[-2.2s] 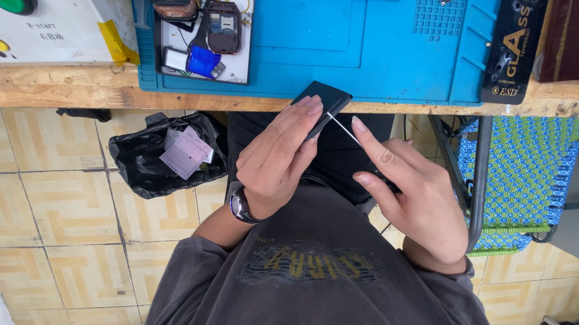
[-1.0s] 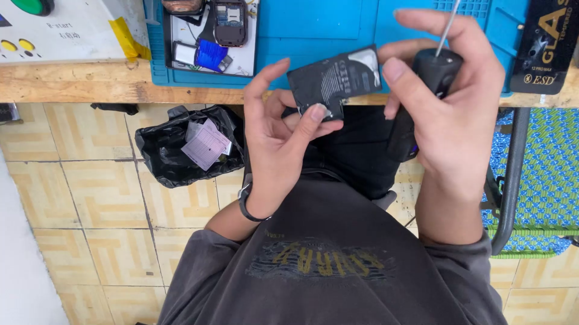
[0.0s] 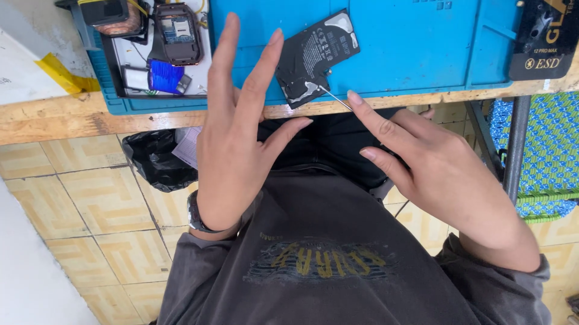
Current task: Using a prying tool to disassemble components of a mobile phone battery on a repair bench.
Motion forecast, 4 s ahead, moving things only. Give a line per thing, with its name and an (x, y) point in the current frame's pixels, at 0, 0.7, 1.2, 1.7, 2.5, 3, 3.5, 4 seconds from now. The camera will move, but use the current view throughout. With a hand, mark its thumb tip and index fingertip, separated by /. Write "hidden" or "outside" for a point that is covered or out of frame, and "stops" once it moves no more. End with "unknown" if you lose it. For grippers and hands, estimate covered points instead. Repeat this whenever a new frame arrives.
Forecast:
black-handled tool with thin metal rod: (385, 137) (369, 144) (365, 149) (356, 153) (350, 159) (354, 160) stops
left hand: (307, 108)/(277, 42) (316, 108)/(282, 60) (316, 112)/(281, 67) (314, 110)/(282, 70) (311, 112)/(277, 70) stops
right hand: (368, 155)/(355, 100) (353, 156)/(346, 106) (346, 157)/(342, 107) (336, 155)/(337, 104) (331, 165)/(328, 113) (334, 167)/(334, 117) stops

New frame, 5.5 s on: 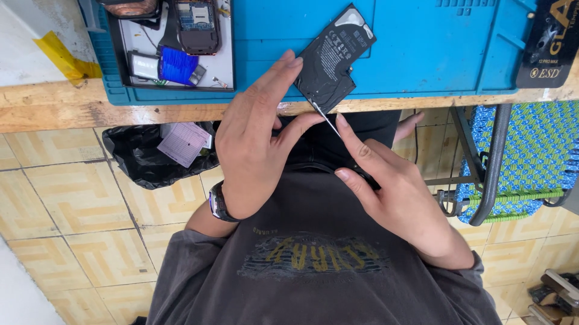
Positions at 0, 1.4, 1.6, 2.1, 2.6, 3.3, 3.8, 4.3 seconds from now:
black L-shaped phone battery: (333, 58) (337, 61) (337, 64) (340, 66) (381, 123) (364, 174) (344, 167) (308, 191)
black-handled tool with thin metal rod: (358, 167) (340, 177) (339, 177) (374, 186) (440, 183) (422, 178) (421, 167) (367, 173)
left hand: (322, 107)/(297, 69) (318, 109)/(323, 83) (320, 113)/(325, 82) (314, 110)/(330, 91) (355, 151)/(361, 152) (347, 186)/(351, 176) (232, 163)/(223, 162) (168, 165)/(160, 169)
right hand: (339, 171)/(341, 119) (327, 176)/(338, 135) (327, 176)/(336, 139) (349, 190)/(360, 150) (377, 170)/(415, 146) (364, 167)/(384, 162) (364, 163)/(385, 140) (325, 180)/(347, 167)

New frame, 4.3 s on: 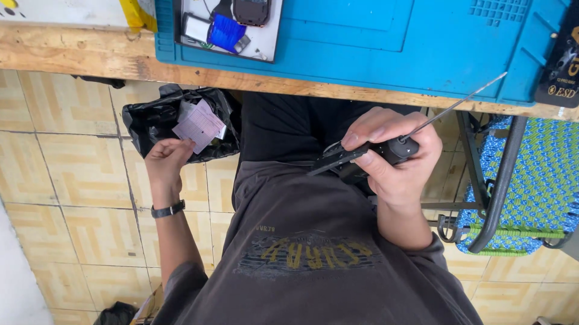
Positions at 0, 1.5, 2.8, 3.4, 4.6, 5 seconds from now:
black L-shaped phone battery: (338, 160) (389, 41) (382, 32) (384, 33) (428, 25) (429, 35)
black-handled tool with thin metal rod: (398, 147) (461, 151) (442, 134) (441, 136) (462, 181) (458, 148)
left hand: (189, 142)/(182, 144) (381, 67)/(370, 12) (367, 87)/(360, 30) (367, 87)/(361, 32) (392, 61)/outside (406, 86)/(405, 35)
right hand: (357, 151)/(380, 141) (455, 141)/(475, 106) (414, 147)/(418, 88) (413, 149)/(420, 92) (435, 185)/(455, 132) (429, 156)/(444, 93)

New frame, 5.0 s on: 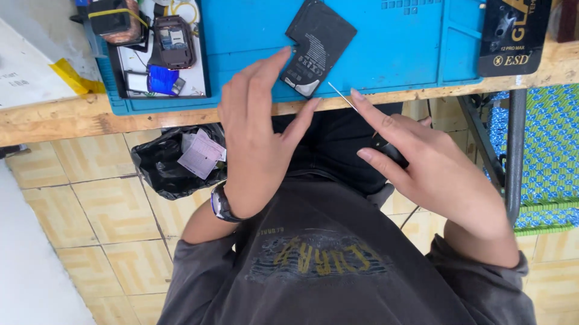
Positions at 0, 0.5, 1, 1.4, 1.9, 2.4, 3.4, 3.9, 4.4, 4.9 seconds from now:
black L-shaped phone battery: (317, 47) (309, 41) (308, 39) (309, 40) (307, 41) (310, 44) stops
black-handled tool with thin metal rod: (385, 144) (378, 129) (373, 130) (368, 133) (350, 136) (345, 137) (338, 140) (337, 141) (342, 148) (335, 145)
left hand: (319, 95)/(287, 55) (306, 89)/(271, 61) (305, 89)/(273, 63) (306, 88)/(272, 63) (302, 85)/(290, 63) (305, 89)/(292, 65) (305, 88)/(289, 63) (303, 90)/(291, 65) (300, 93)/(291, 61) (292, 91)/(292, 64)
right hand: (364, 157)/(357, 94) (359, 145)/(344, 84) (354, 146)/(343, 86) (349, 149)/(337, 91) (332, 146)/(327, 88) (328, 145)/(323, 88) (323, 146)/(321, 89) (321, 146)/(318, 90) (327, 152)/(323, 97) (319, 149)/(317, 94)

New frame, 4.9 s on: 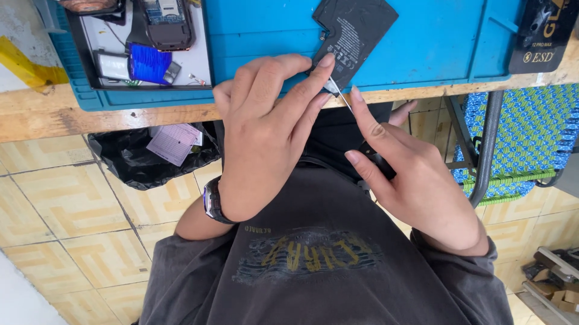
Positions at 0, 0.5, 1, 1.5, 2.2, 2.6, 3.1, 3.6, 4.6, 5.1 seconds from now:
black-handled tool with thin metal rod: (372, 153) (370, 160) (375, 168) (373, 157) (370, 158) (374, 162) (369, 157) (370, 158) (366, 160) (363, 162)
right hand: (349, 154)/(356, 96) (345, 161)/(355, 102) (351, 166)/(360, 110) (350, 159)/(359, 98) (348, 160)/(357, 100) (350, 164)/(360, 105) (345, 158)/(353, 97) (343, 156)/(355, 97) (342, 158)/(351, 103) (340, 160)/(348, 110)

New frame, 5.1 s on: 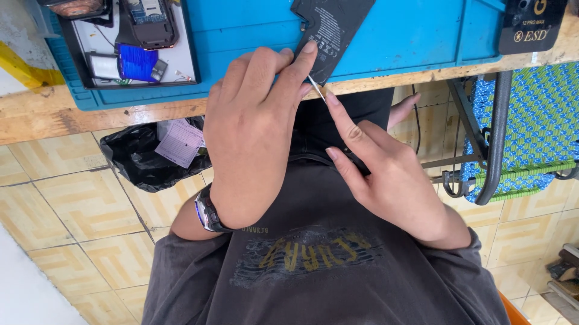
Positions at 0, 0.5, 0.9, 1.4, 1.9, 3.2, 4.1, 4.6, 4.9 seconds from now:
black L-shaped phone battery: (329, 30) (330, 32) (335, 28) (344, 26) (362, 87) (359, 75) (358, 74) (345, 65) (354, 64)
black-handled tool with thin metal rod: (350, 152) (351, 155) (386, 153) (392, 145) (436, 124) (409, 110) (419, 105) (406, 104) (441, 117)
left hand: (308, 84)/(307, 46) (305, 80)/(310, 46) (309, 78)/(324, 66) (318, 71)/(319, 85) (333, 107)/(334, 115) (335, 110)/(333, 104) (253, 118)/(259, 119) (319, 142)/(271, 149) (334, 93)/(307, 124)
right hand: (329, 151)/(331, 100) (329, 159)/(328, 108) (357, 156)/(368, 93) (364, 146)/(372, 88) (368, 119)/(401, 111) (353, 108)/(387, 90) (360, 103)/(398, 84) (361, 101)/(382, 94) (402, 113)/(411, 90)

